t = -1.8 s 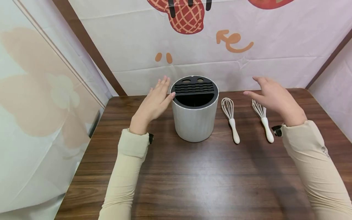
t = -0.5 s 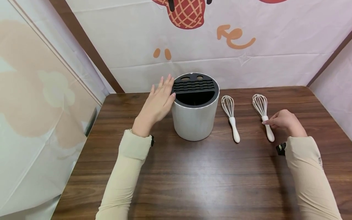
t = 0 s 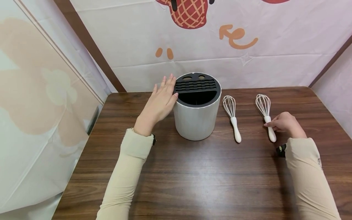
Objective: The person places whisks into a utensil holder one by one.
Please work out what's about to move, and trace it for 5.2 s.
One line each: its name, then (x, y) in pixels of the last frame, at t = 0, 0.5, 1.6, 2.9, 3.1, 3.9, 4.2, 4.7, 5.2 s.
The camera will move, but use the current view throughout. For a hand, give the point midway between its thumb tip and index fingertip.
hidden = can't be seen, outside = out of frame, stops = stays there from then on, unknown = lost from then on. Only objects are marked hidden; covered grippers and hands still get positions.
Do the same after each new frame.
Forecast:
white whisk: (267, 117) (270, 117) (272, 114) (274, 110) (274, 109) (272, 106) (272, 104) (271, 103) (269, 103)
right hand: (259, 127) (259, 126) (264, 122) (266, 118) (266, 117) (263, 116) (264, 115) (264, 114) (260, 115)

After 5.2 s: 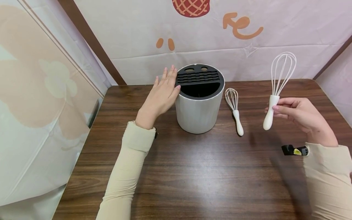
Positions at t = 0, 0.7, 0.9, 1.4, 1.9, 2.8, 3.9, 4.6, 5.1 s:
white whisk: (275, 95) (267, 93) (266, 92) (264, 89) (262, 86) (257, 81) (247, 76) (237, 70) (231, 65)
right hand: (265, 108) (257, 106) (257, 105) (254, 102) (252, 100) (246, 95) (236, 90) (226, 85) (218, 80)

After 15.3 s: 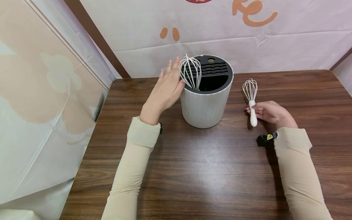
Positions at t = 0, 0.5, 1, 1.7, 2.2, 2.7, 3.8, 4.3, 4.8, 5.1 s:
white whisk: (252, 102) (253, 101) (256, 101) (258, 100) (260, 97) (261, 94) (261, 88) (258, 85) (257, 84) (256, 82)
right hand: (243, 107) (243, 105) (245, 105) (247, 104) (248, 102) (249, 99) (249, 93) (246, 91) (245, 89) (245, 88)

